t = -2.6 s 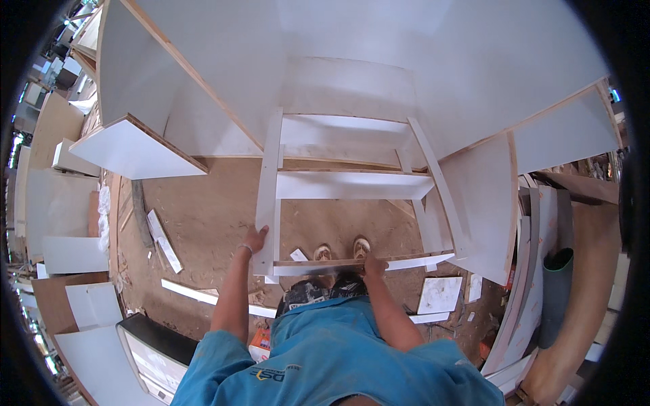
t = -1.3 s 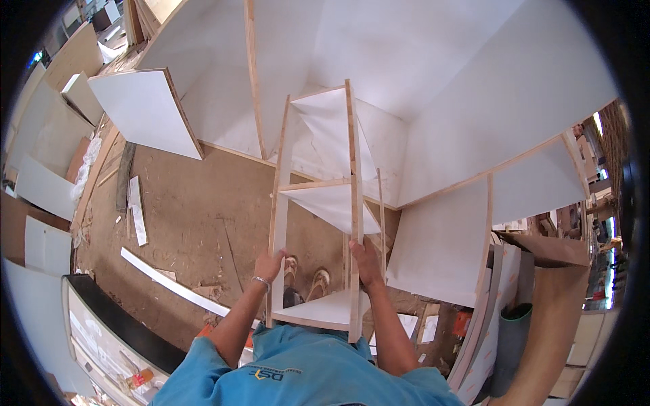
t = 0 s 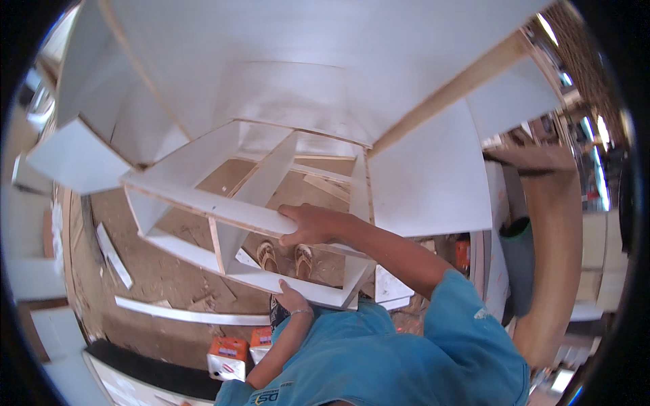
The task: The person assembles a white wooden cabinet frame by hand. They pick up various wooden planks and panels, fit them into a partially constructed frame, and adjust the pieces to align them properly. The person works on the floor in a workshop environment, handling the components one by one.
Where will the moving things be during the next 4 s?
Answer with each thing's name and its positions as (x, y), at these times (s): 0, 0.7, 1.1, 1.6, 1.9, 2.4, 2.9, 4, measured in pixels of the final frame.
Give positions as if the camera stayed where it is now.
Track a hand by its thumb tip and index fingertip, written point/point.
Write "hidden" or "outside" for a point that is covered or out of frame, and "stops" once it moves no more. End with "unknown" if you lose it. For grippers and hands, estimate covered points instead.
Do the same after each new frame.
white wooden frame with divider: (266, 203) (274, 176) (277, 179) (278, 155) (280, 139) (277, 125) (290, 110) (291, 121)
left hand: (282, 281)/(281, 282) (306, 255)/(318, 255) (322, 249)/(331, 257) (249, 194)/(259, 195) (227, 143)/(235, 147) (229, 170)/(228, 177) (232, 152)/(233, 156) (236, 194)/(250, 200)
right hand: (285, 244)/(284, 217) (304, 230)/(300, 206) (319, 231)/(310, 203) (355, 197)/(343, 175) (367, 167)/(355, 149) (369, 175)/(355, 156) (371, 153)/(356, 134) (353, 194)/(347, 178)

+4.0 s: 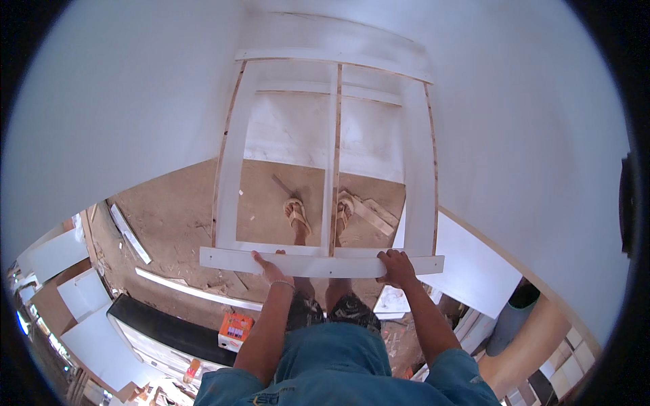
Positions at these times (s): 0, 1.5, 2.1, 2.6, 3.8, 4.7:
white wooden frame with divider: (330, 162) (333, 88) stops
left hand: (252, 253)/(268, 250) (307, 261)/(303, 251) (319, 323)/(320, 313) (279, 340)/(280, 334) outside/(301, 401) outside
right hand: (380, 280)/(381, 257) (353, 211)/(357, 194) (370, 295)/(369, 290) (371, 337)/(372, 333) (378, 396)/(373, 392) outside

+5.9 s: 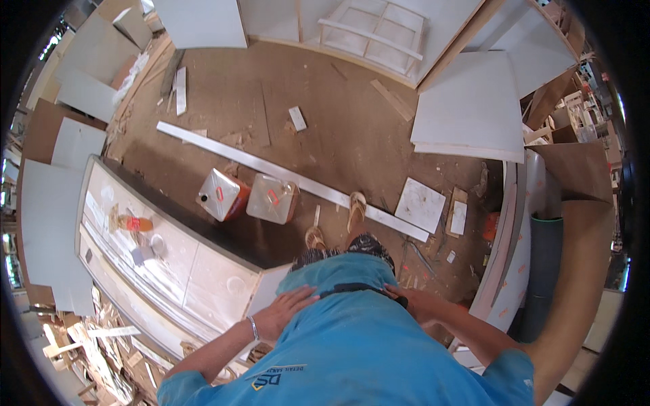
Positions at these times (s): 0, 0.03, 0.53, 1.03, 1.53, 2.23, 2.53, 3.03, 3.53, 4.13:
right hand: (396, 324)/(384, 290) (395, 324)/(383, 291) (395, 317)/(381, 284) (399, 313)/(385, 281) (398, 309)/(383, 281) (393, 307)/(377, 279) (394, 310)/(375, 278) (393, 314)/(373, 279) (397, 312)/(374, 278) (394, 309)/(379, 287)

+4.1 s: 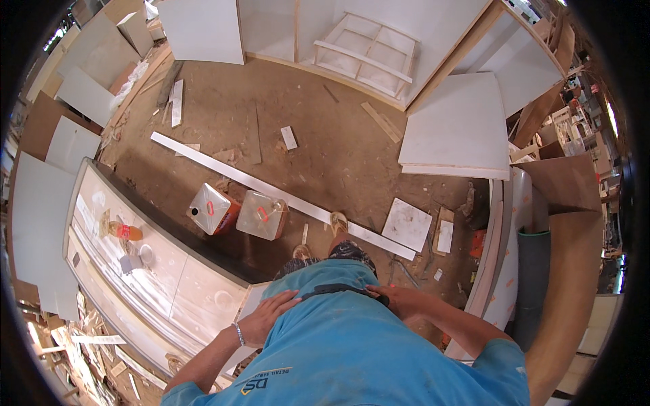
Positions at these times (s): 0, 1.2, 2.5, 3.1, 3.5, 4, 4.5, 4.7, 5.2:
right hand: (381, 320)/(365, 299) (383, 327)/(362, 289) (381, 317)/(367, 286) (385, 317)/(367, 288) (382, 317)/(370, 285) (384, 318)/(369, 286) (384, 322)/(368, 288) (383, 321)/(366, 294) (381, 321)/(365, 293)

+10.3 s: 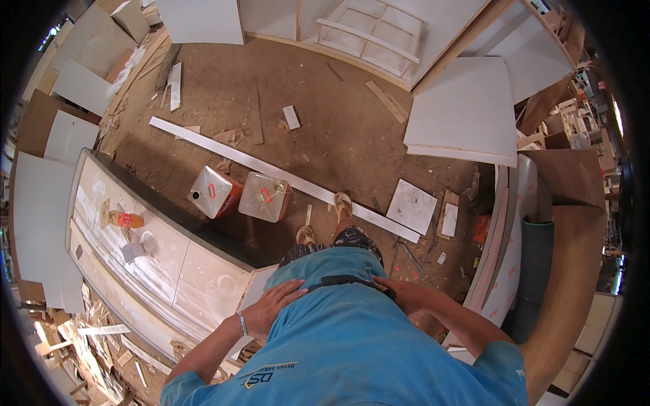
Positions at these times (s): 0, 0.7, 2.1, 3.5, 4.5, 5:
right hand: (386, 318)/(371, 281) (389, 314)/(370, 282) (387, 304)/(371, 268) (386, 312)/(367, 272) stops

